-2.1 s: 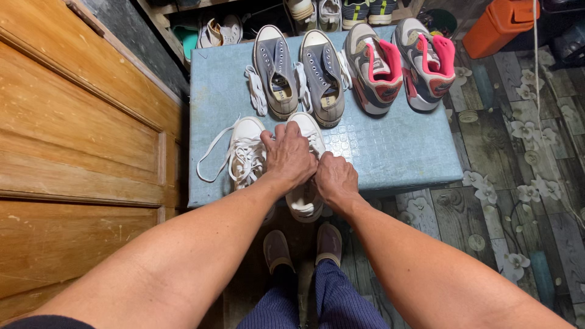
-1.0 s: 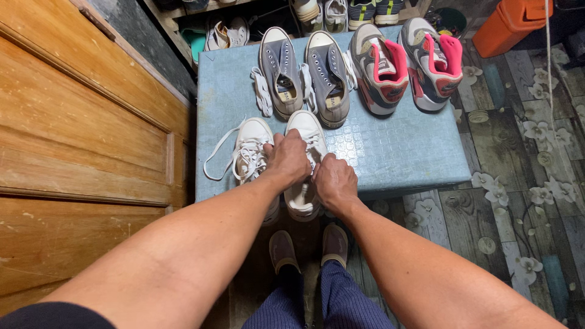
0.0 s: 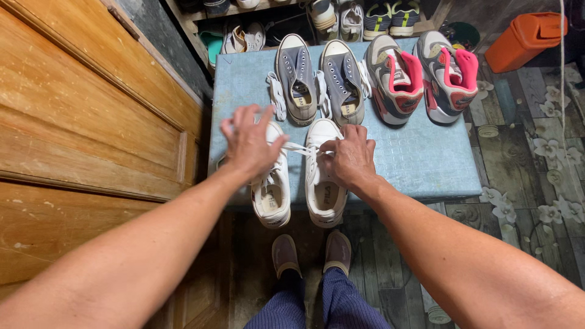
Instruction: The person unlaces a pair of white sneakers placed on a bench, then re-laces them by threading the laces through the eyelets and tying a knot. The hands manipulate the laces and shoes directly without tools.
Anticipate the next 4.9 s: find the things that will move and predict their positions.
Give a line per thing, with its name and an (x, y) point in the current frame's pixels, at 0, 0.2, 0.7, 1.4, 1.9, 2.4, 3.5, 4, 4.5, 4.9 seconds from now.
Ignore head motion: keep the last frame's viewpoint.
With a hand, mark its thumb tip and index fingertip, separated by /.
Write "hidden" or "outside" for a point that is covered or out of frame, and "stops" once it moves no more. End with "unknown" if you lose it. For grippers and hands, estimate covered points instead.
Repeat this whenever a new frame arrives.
white shoelace: (306, 150) (313, 151) (319, 151) (327, 147) (320, 154) (335, 150) (336, 151) (318, 152) (332, 150) (321, 152)
left hand: (284, 141)/(271, 111) (318, 161)/(311, 144) (316, 164)/(314, 159) (316, 164)/(317, 162) (319, 176)/(317, 155) (321, 181)/(317, 154) stops
right hand: (322, 161)/(321, 152) (322, 161)/(319, 152) (325, 157)/(324, 152) (334, 151)/(336, 140) (328, 159)/(326, 155) (350, 155)/(351, 150) (352, 155)/(353, 146) (326, 163)/(326, 154) (340, 159)/(343, 147) (322, 164)/(320, 155)

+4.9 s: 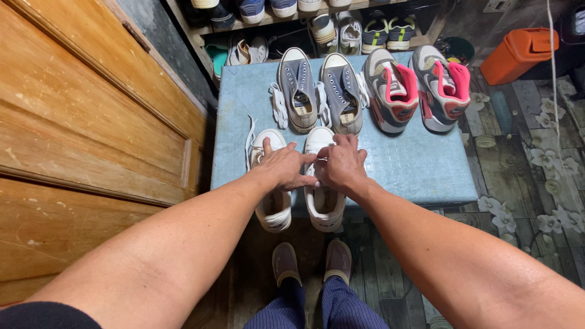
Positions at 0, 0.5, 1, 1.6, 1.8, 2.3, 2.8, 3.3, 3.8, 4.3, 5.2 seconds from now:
white shoelace: (320, 158) (331, 156) (317, 157) (325, 157) (317, 158) (333, 158) (322, 159) (335, 157) (368, 155) (333, 157) (354, 157)
right hand: (321, 169)/(319, 160) (347, 166)/(343, 161) (319, 167)/(319, 161) (324, 164)/(328, 151) (321, 168)/(318, 160) (348, 167)/(347, 162) (320, 174)/(321, 163) (352, 162)/(351, 158) (321, 172)/(324, 165) (345, 165)/(347, 162) (325, 169)/(327, 162)

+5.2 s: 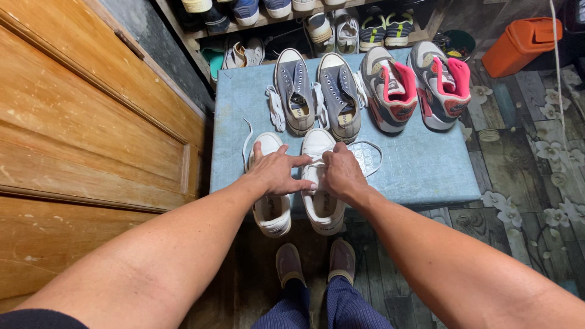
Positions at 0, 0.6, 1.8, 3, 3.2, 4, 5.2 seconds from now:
white shoelace: (352, 159) (348, 163) (346, 154) (336, 154) (333, 153) (321, 155) (312, 155)
left hand: (312, 189)/(308, 162) (302, 166)/(301, 156) (310, 159)/(311, 156) (307, 151)/(309, 144) (315, 157)/(315, 149) (297, 154)/(295, 155) (275, 151)/(273, 146)
right hand: (323, 172)/(325, 165) (394, 148)/(396, 151) (337, 168)/(342, 166) (346, 166)/(351, 166) (341, 166)/(346, 164) stops

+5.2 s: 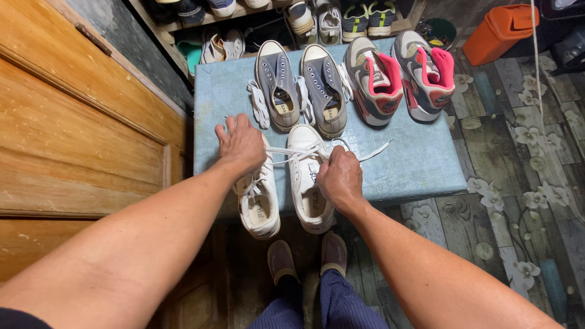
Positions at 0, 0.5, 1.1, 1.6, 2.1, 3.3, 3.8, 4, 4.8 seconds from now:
white shoelace: (299, 153) (313, 150) (309, 152) (312, 151) (306, 154) (313, 151) (298, 155) (303, 153) (295, 154)
left hand: (259, 150)/(258, 145) (291, 154)/(296, 152) (281, 152)/(282, 146) (292, 156)/(293, 152) (273, 155)/(273, 147) (285, 156)/(289, 153) (252, 157)/(256, 149) (281, 154)/(286, 149) (249, 154)/(252, 149)

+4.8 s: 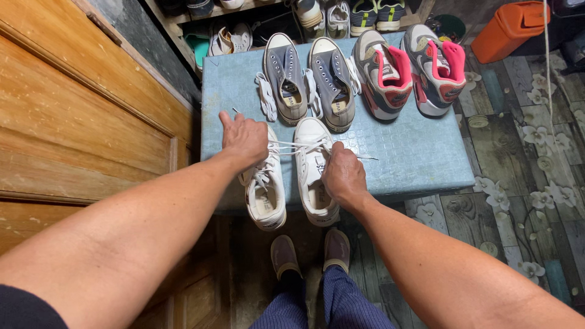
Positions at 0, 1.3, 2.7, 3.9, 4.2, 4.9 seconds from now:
left hand: (256, 146)/(259, 140) (289, 143)/(291, 140) (296, 148)/(294, 145) (292, 155)/(288, 148) (291, 156)/(289, 148) (276, 148)/(275, 141)

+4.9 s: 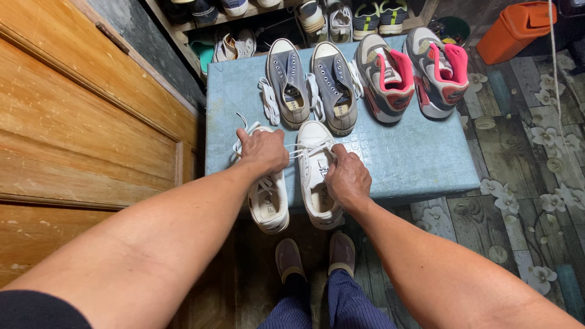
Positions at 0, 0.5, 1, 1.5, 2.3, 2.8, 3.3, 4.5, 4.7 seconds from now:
left hand: (278, 153)/(277, 146) (295, 150)/(282, 122) (314, 175)/(309, 161) (318, 173)/(311, 154) (319, 177)/(310, 161) (294, 174)/(292, 158) (307, 173)/(304, 162) (314, 168)/(309, 145) (312, 170)/(307, 145)
right hand: (333, 165)/(336, 154) (321, 154)/(327, 144) (316, 156)/(314, 149) (328, 152)/(324, 150) (324, 155)/(322, 145) (347, 145)/(345, 140) (317, 159)/(315, 154) (320, 163)/(317, 151) (319, 163)/(317, 154)

